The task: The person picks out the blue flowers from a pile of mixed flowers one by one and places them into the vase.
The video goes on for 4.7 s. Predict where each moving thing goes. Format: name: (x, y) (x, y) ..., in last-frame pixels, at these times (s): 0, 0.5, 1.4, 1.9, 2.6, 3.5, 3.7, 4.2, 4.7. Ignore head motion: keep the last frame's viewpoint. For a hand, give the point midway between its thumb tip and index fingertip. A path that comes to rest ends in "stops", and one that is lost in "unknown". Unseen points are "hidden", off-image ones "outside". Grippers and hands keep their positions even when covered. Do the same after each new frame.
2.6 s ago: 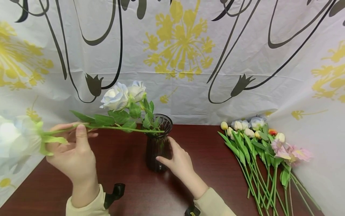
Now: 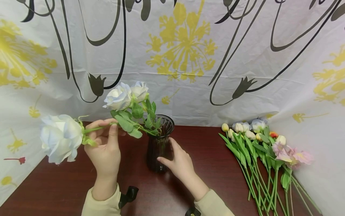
pale blue rose: (98, 128) (106, 127) (128, 126) (130, 126) stops
left hand: (116, 124) (123, 123) (142, 124) (143, 124) (141, 126) (150, 138) (151, 139) (157, 142) (158, 142)

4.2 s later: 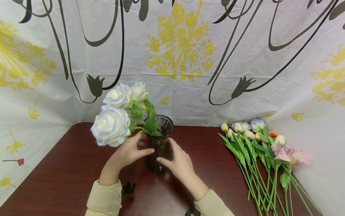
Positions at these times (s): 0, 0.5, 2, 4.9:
right hand: (166, 148) (166, 148) (184, 144) (252, 166)

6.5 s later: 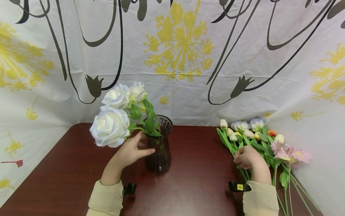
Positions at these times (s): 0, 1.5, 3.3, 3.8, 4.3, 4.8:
pale pink tulip: (233, 152) (221, 158) stops
pale pink tulip: (252, 145) (252, 145) (252, 145) (255, 153) (256, 156) (249, 150)
right hand: (239, 161) (229, 165) unknown

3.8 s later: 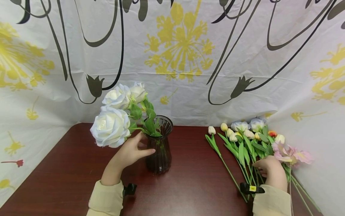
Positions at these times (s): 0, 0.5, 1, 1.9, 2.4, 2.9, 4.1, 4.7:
pale pink tulip: (256, 156) (256, 156) (250, 150) (234, 152) (230, 155) (228, 157) stops

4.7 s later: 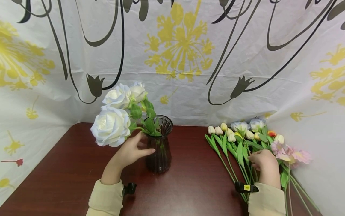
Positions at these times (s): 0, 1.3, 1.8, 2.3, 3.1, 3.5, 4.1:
pale blue rose: (249, 145) (249, 145) (249, 146) (251, 142) (249, 130) (246, 124) (240, 120)
right hand: (253, 159) (256, 165) (256, 162) (257, 158) (256, 149) (252, 145) (245, 140)

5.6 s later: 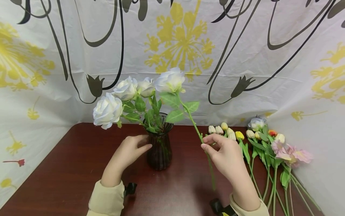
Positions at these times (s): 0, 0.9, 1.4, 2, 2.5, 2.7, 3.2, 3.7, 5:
pale blue rose: (192, 119) (163, 127) (159, 130) (156, 130) (136, 121) (123, 119) (92, 119) (70, 125) (72, 129)
left hand: (154, 141) (169, 142) (172, 146) (170, 145) (157, 137) (148, 135) (129, 129) (111, 127) (109, 126)
right hand: (205, 144) (182, 154) (179, 157) (176, 157) (173, 159) (173, 158) (173, 147) (172, 146) (168, 148)

